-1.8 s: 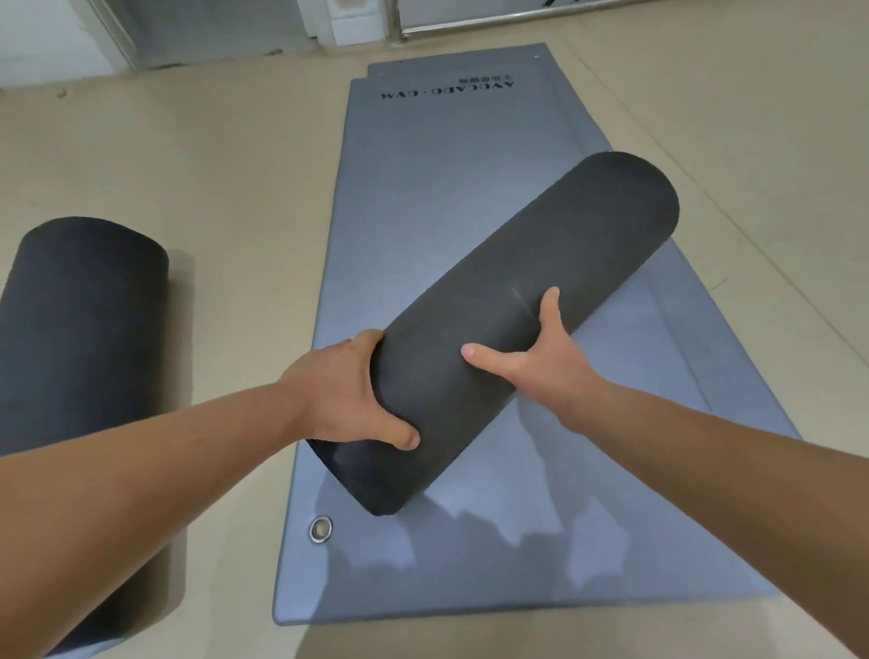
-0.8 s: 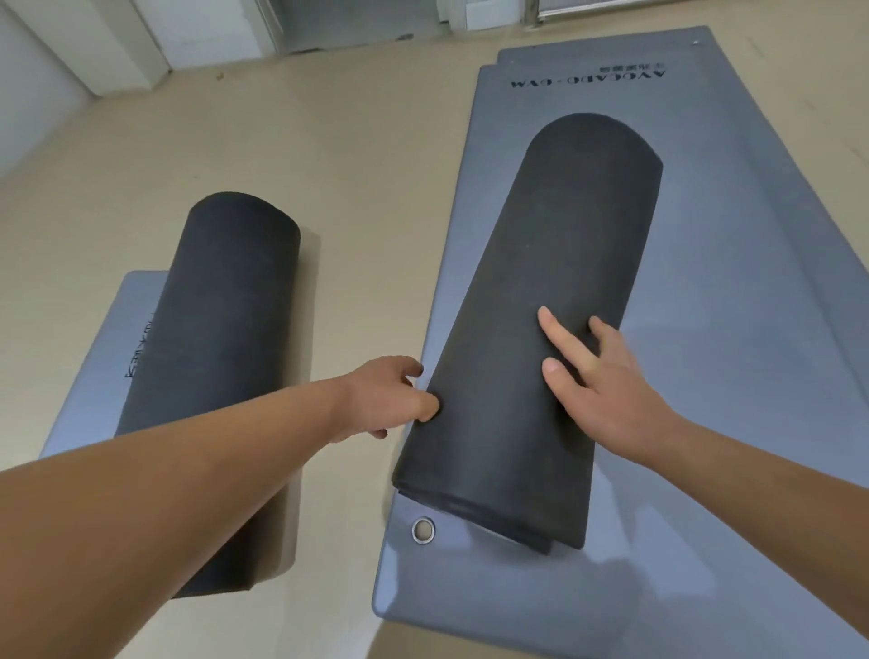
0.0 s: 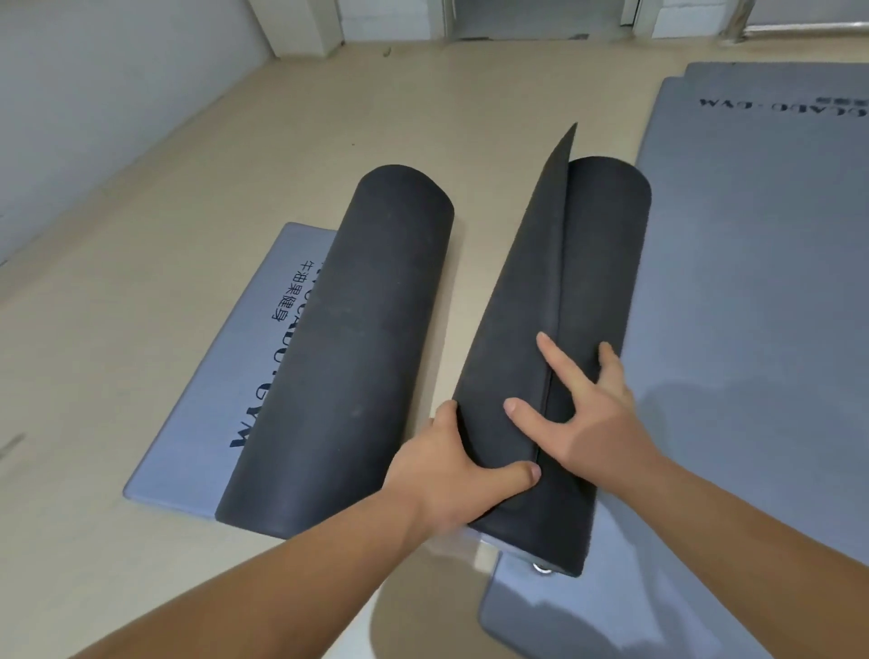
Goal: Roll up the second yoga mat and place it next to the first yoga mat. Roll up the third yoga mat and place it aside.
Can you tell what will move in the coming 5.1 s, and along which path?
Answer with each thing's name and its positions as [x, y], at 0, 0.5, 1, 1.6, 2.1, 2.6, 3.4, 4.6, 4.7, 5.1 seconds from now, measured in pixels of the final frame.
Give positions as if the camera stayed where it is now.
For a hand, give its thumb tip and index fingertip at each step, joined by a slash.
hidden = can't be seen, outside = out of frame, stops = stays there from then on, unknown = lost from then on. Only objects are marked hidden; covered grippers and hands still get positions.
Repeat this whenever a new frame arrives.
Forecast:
black and blue-gray yoga mat: [342, 340] [346, 333] [294, 322] [245, 308] [217, 303] [206, 305] [198, 306] hidden hidden hidden
black and blue-gray yoga mat: [554, 347] [457, 393] [281, 372] [187, 358] [150, 344] [109, 347] [78, 342] [646, 343] stops
black and blue-gray yoga mat: [767, 312] [767, 312] [767, 312] [767, 312] [767, 312] [767, 312] [767, 312] [767, 312] [767, 312] outside
left hand: [541, 466]/[481, 414] [382, 461]/[336, 409] [239, 428]/[206, 385] [118, 391]/[130, 357] [152, 418]/[104, 385] [125, 408]/[86, 382] [144, 425]/[83, 378] outside/[763, 636] outside/[749, 654] outside
right hand: [505, 407]/[536, 334] [414, 433]/[439, 359] [345, 432]/[326, 379] [258, 407]/[290, 345] [195, 431]/[218, 368] [155, 424]/[203, 356] [182, 441]/[211, 377] outside outside outside

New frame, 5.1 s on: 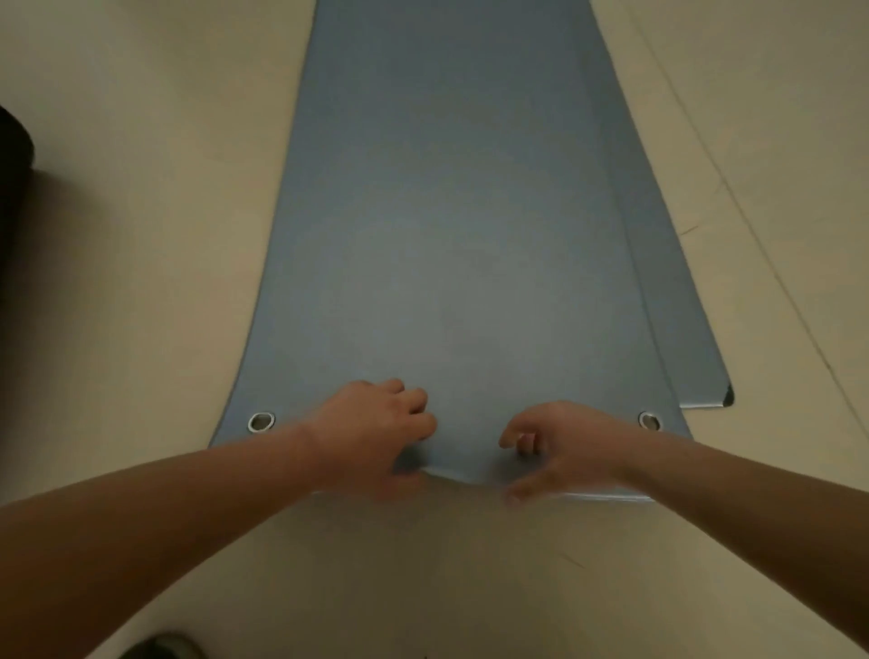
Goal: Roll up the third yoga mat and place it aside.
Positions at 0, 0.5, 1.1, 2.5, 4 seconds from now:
black and blue-gray yoga mat: [448, 217] [479, 166] [475, 207] [480, 338] [468, 321]
left hand: [415, 480]/[407, 441] [422, 402]/[419, 401] [456, 254]/[458, 253] [400, 518]/[465, 440] [401, 407]/[429, 289]
right hand: [507, 495]/[503, 448] [539, 415]/[541, 406] [517, 385]/[519, 284] [598, 539]/[527, 453] [505, 425]/[501, 283]

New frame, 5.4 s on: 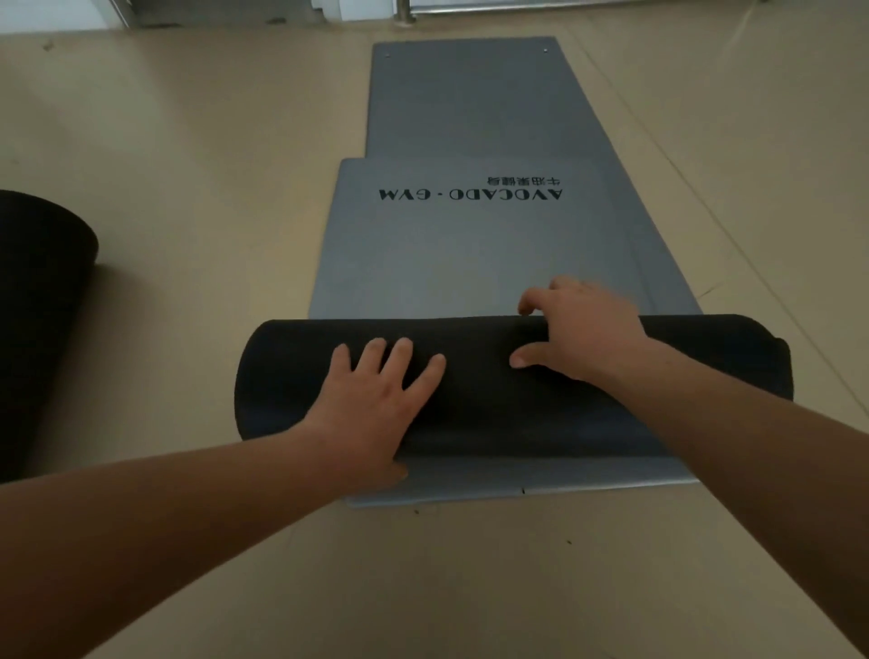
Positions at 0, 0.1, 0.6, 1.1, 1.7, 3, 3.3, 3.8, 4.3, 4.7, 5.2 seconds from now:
black and blue-gray yoga mat: [489, 374] [490, 370] [493, 356] [507, 441] [489, 381] [503, 442] [491, 416] [473, 364] [466, 337] [468, 333] [445, 315]
left hand: [415, 464]/[441, 346] [418, 459]/[437, 334] [417, 426]/[439, 315] [423, 474]/[442, 398] [426, 463]/[429, 343] [423, 475]/[430, 387] [408, 402]/[397, 332] [392, 462]/[390, 327] [369, 427]/[370, 297] [367, 411]/[367, 293] [388, 392]/[359, 298]
right hand: [503, 357]/[517, 307] [501, 344]/[518, 321] [504, 428]/[503, 307] [548, 483]/[506, 376] [489, 368]/[499, 307] [527, 469]/[475, 345] [499, 468]/[459, 332] [438, 335]/[453, 299] [441, 388]/[442, 285] [438, 357]/[499, 292] [417, 327]/[453, 265]

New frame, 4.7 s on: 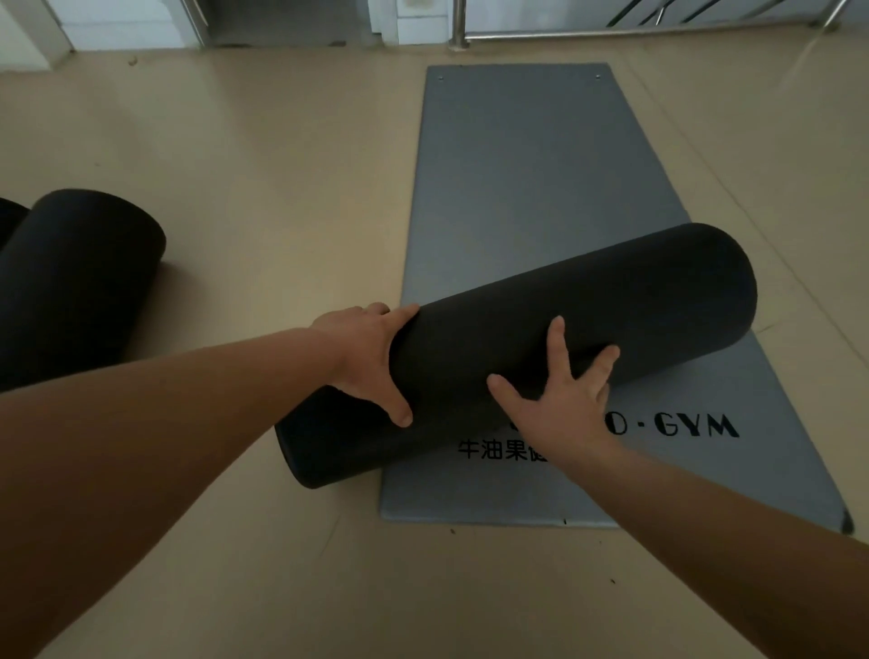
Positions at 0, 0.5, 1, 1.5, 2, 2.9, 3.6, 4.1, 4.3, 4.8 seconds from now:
black and blue-gray yoga mat: [523, 353] [504, 340] [485, 318] [424, 309] [367, 305] [272, 308] [298, 323] [262, 326] [253, 326] [227, 330]
left hand: [418, 424]/[420, 306] [440, 406]/[413, 310] [368, 410]/[364, 304] [331, 380]/[312, 335] [296, 437]/[260, 365] [165, 418]/[161, 366] [190, 475]/[166, 396] [157, 481]/[112, 432] [161, 499]/[87, 444] [144, 525]/[83, 453]
right hand: [490, 375]/[556, 313] [471, 344]/[509, 283] [420, 284]/[449, 249] [370, 309]/[392, 272] [310, 340]/[309, 298] [179, 402]/[192, 339] [172, 389]/[214, 323] [122, 411]/[136, 376] [142, 421]/[148, 375] [113, 445]/[153, 361]

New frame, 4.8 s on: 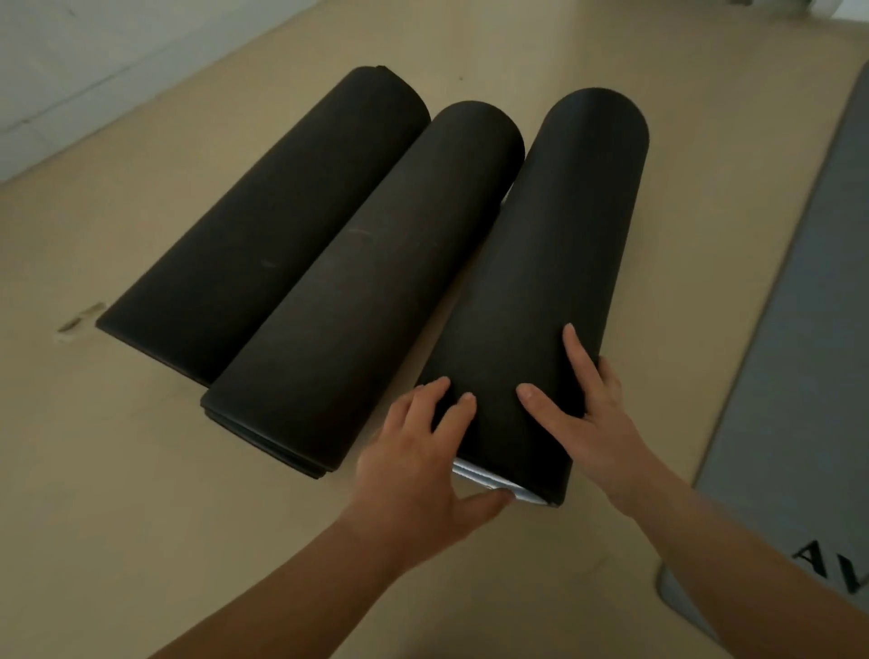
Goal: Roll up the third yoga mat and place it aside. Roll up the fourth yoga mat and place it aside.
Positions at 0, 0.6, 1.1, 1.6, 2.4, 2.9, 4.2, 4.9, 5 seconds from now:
black and blue-gray yoga mat: [543, 292] [513, 308] [517, 304] [517, 303] [534, 294] stops
black and blue-gray yoga mat: [815, 353] [815, 353] [815, 353] [815, 353] [815, 353] [815, 353] [815, 353] outside outside
left hand: [517, 485]/[477, 379] [466, 460]/[412, 374] [473, 473]/[412, 363] [491, 474]/[442, 357] [629, 487]/[635, 423] [744, 558]/[718, 494] outside outside outside
right hand: [517, 393]/[562, 322] [478, 404]/[512, 335] [464, 409]/[501, 332] [471, 400]/[491, 336] [587, 419]/[588, 391] [713, 513]/[700, 490] outside outside outside

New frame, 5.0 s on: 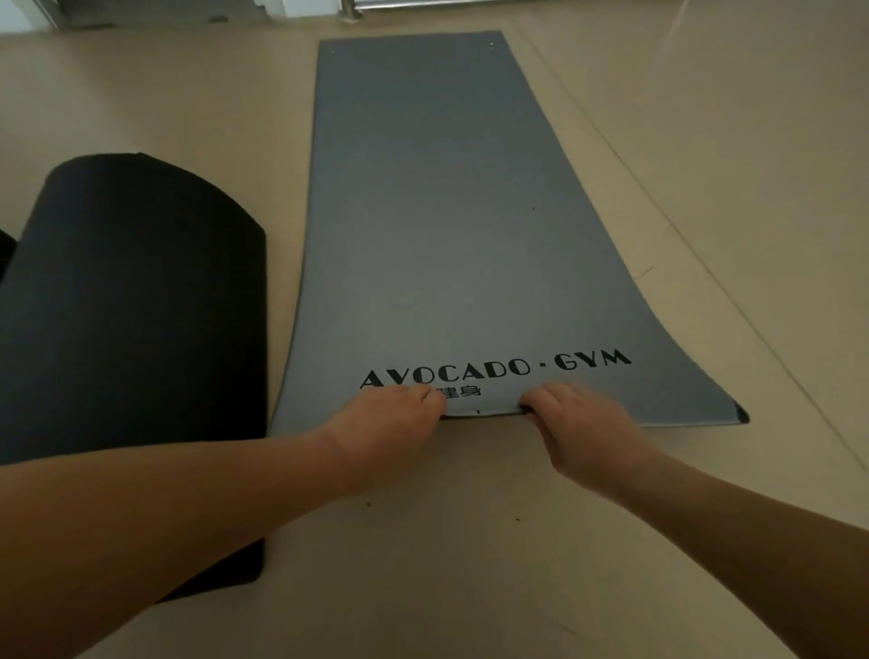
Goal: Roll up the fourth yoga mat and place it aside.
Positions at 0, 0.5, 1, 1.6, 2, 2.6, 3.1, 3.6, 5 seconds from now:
black and blue-gray yoga mat: [441, 211] [444, 300] [443, 302] [444, 303] [458, 321] [468, 387] [462, 380] [473, 410] [486, 410]
left hand: [412, 416]/[434, 411] [430, 417]/[435, 429] [424, 344]/[428, 310] [429, 472]/[436, 360] [438, 469]/[447, 387] [426, 427]/[424, 383] [405, 498]/[413, 364] [408, 499]/[423, 387] [409, 448]/[422, 369]
right hand: [532, 415]/[524, 411] [537, 404]/[536, 411] [496, 464]/[475, 331] [493, 441]/[479, 333] [516, 459]/[496, 368] [507, 426]/[508, 372] [483, 437]/[483, 349] [533, 469]/[491, 382] [516, 402]/[511, 340]

